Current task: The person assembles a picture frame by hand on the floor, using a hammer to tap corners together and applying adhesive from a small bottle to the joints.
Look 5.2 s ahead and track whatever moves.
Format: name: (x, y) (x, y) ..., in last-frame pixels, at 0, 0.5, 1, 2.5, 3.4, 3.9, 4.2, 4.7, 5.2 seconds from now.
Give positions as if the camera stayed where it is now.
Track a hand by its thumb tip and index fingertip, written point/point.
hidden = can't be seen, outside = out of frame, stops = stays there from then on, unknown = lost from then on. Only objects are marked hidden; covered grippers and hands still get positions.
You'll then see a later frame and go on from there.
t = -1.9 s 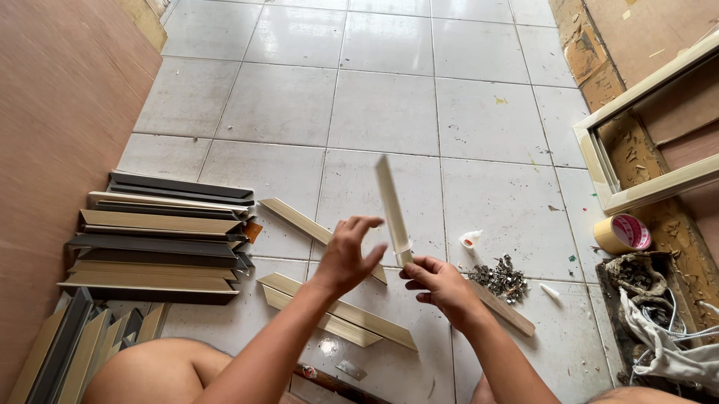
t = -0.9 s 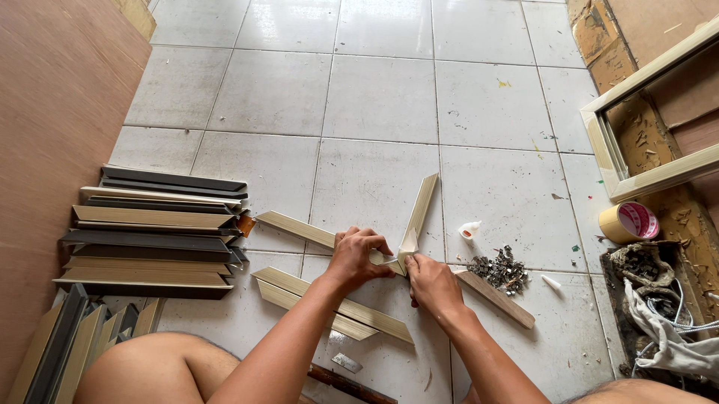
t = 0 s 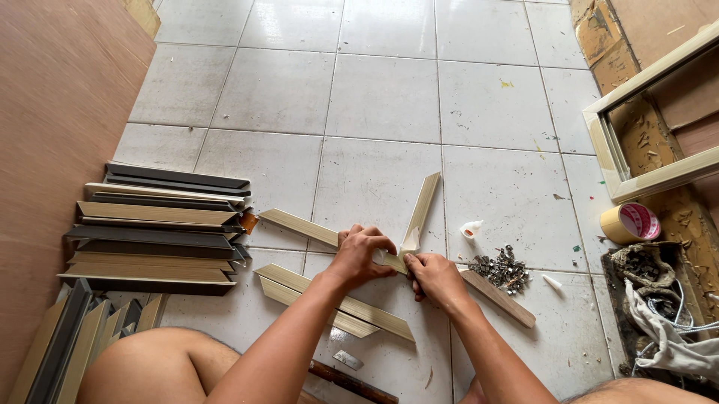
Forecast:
small white glue bottle: (470, 229) (470, 229) (470, 229) (470, 229) (470, 230) (423, 288) (422, 287) (425, 291) (421, 296)
left hand: (398, 277)/(398, 259) (397, 277)/(397, 262) (396, 277)/(397, 263) (400, 282)/(406, 258) (399, 281)/(414, 273) stops
right hand: (408, 262)/(407, 285) (408, 260)/(407, 284) (407, 260)/(408, 285) (407, 262)/(406, 284) (469, 242)/(479, 228) (419, 296)/(420, 294) (415, 299)/(422, 300) (419, 305)/(435, 306) (418, 307)/(435, 311)

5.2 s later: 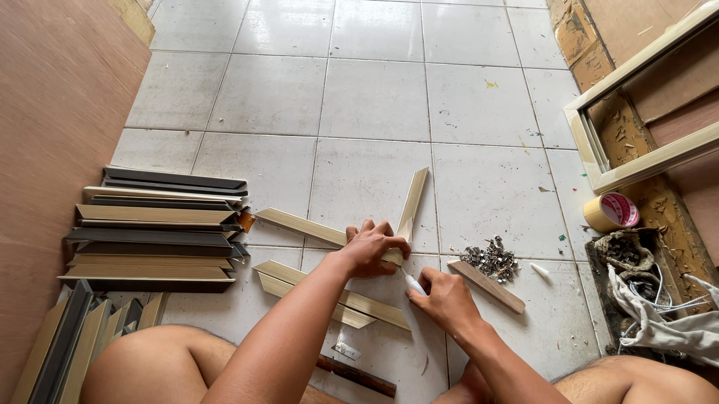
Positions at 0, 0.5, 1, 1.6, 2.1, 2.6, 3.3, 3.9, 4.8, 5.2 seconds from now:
short beige frame strip: (410, 213) (411, 212) (409, 213) (410, 214) (411, 211) (410, 213) (409, 212) (414, 212) (419, 223) (416, 233)
small white glue bottle: (415, 285) (414, 284) (414, 282) (418, 279) (467, 224) stops
left hand: (397, 275)/(409, 265) (398, 275)/(409, 265) (395, 274)/(407, 264) (396, 274)/(409, 265) (396, 276)/(408, 266) (396, 277)/(410, 266) (395, 276)/(407, 265) (404, 273)/(404, 271) (401, 272)/(409, 242) (355, 277)/(347, 275)
right hand: (412, 297)/(429, 301) (413, 296)/(427, 300) (410, 298)/(419, 302) (417, 291)/(425, 294) (462, 230)/(475, 223) (398, 278)/(414, 264) (420, 270)/(414, 259) (415, 261)/(423, 281) (419, 250)/(410, 252) (409, 255)/(403, 262)

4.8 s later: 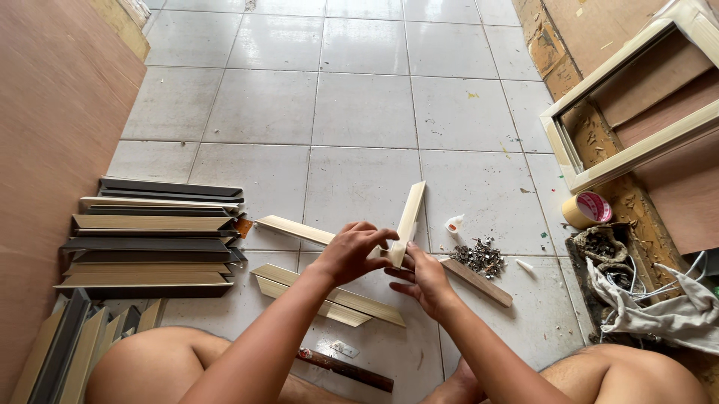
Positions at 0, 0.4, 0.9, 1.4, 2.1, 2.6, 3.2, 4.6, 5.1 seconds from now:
short beige frame strip: (408, 223) (405, 234) (420, 237) (428, 242) (441, 279) (413, 286) (407, 319) (399, 324) (399, 321)
long beige frame strip: (324, 238) (321, 242) (315, 223) (313, 206) (322, 185) (308, 185) (328, 177) (335, 177) (329, 177)
small white glue bottle: (454, 224) (454, 224) (454, 224) (454, 224) (454, 224) (454, 224) (413, 242) (381, 272) (385, 270)
left hand: (392, 271)/(398, 242) (349, 275)/(341, 274) (361, 269)/(349, 258) (358, 262)/(346, 246) (370, 287)/(369, 239) (363, 274)/(356, 252) (362, 280)/(362, 256) stops
right hand: (409, 249)/(401, 253) (400, 254)/(393, 262) (385, 281)/(389, 272) (390, 266)/(379, 266) (382, 276)/(380, 255) (429, 270)/(424, 242) (402, 253)/(400, 250) (373, 280)/(370, 279) (375, 279)/(373, 273)

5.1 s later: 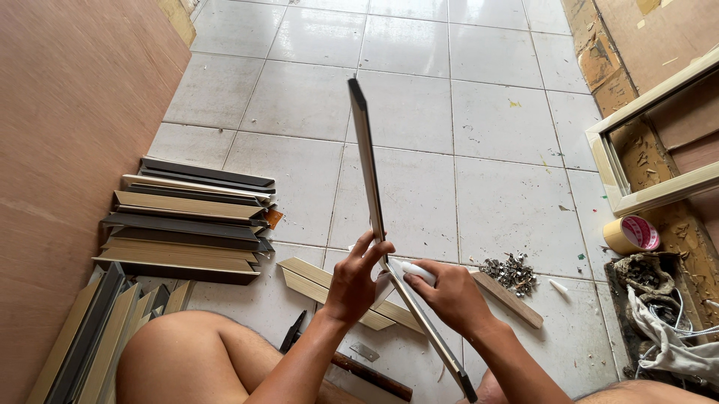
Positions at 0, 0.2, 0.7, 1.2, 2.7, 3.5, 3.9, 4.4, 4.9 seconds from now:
short beige frame strip: (428, 327) (426, 324) (426, 320) (369, 329) (367, 328) (374, 323) (377, 327) (375, 321) (455, 244)
long beige frame strip: (368, 173) (359, 170) (352, 172) (317, 210) (311, 211) (317, 210) (329, 213) (323, 206) (350, 197)
small white glue bottle: (418, 273) (426, 267) (423, 265) (423, 266) (422, 267) (480, 236) (478, 245) stops
left hand: (390, 276)/(390, 257) (385, 274)/(387, 254) (383, 276)/(386, 254) (401, 282)/(382, 261) (407, 284)/(379, 262) (407, 284)/(381, 260) (412, 292)/(388, 266) (405, 280)/(382, 260) (376, 251)/(359, 237)
right hand: (406, 281)/(404, 274) (415, 277)/(415, 272) (413, 272)/(417, 264) (410, 274)/(415, 268) (415, 273)/(417, 273) (475, 247)/(481, 237) (474, 254)/(487, 235) (433, 287)/(442, 268) (433, 251)/(411, 259)

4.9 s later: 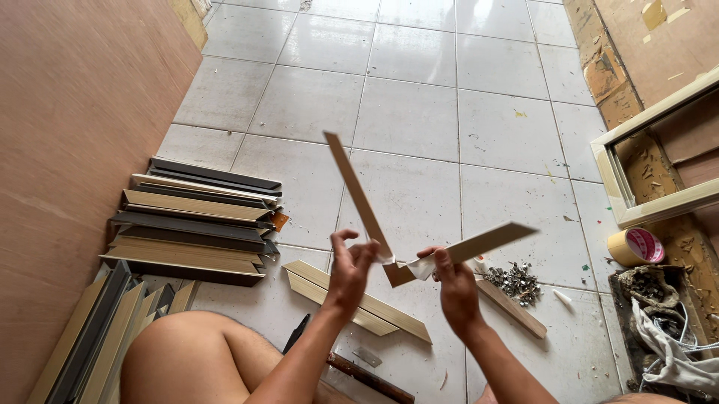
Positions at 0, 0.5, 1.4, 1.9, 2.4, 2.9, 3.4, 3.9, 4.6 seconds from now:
short beige frame strip: (463, 251) (435, 247) (449, 210) stops
long beige frame strip: (359, 202) (346, 230) (359, 207) stops
long beige frame strip: (364, 302) (364, 302) (347, 286) (366, 243) (372, 243) (358, 237) (358, 229) stops
short beige frame strip: (354, 316) (354, 316) (354, 316) (354, 316) (354, 316) (354, 316) (354, 316) (340, 301) (388, 245)
left hand: (384, 256)/(366, 242) (370, 253)/(370, 258) (390, 272)/(390, 248) (408, 309)/(421, 294) (415, 292)/(412, 300) (393, 273)/(388, 277) (376, 257)/(363, 252) (389, 268)/(384, 255) (385, 262)/(394, 257)
right hand: (440, 258)/(417, 265) (423, 280)/(404, 285) (417, 328)/(412, 304) (433, 272)/(409, 272) (428, 273)/(409, 274) (409, 289)/(404, 279) (408, 296)/(415, 271) (380, 324)/(389, 319) (404, 288)/(394, 274)

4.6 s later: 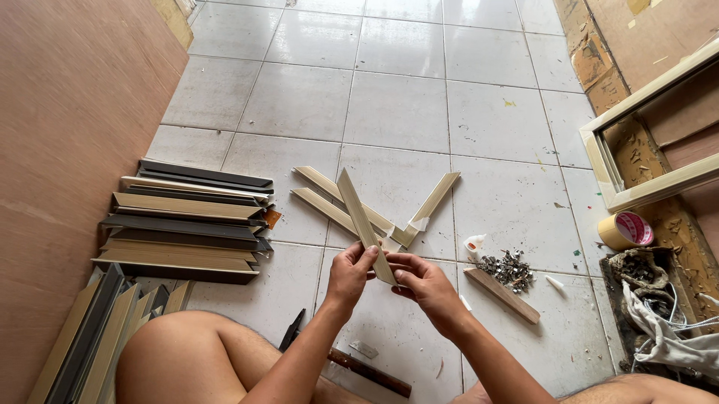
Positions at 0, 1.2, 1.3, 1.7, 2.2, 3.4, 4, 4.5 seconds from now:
long beige frame strip: (345, 220) (345, 220) (345, 220) (347, 228) (346, 248) stops
short beige frame strip: (364, 227) (399, 219) (412, 221) (435, 225) (428, 220) stops
left hand: (377, 253)/(386, 248) (403, 257)/(403, 252) (401, 251)/(401, 245) (398, 274)/(401, 255) (410, 285)/(409, 267) stops
right hand: (396, 278)/(386, 265) (398, 288)/(401, 279) (404, 284)/(402, 280) (428, 265)/(427, 268) (424, 258)/(430, 255) (422, 264)/(424, 279) stops

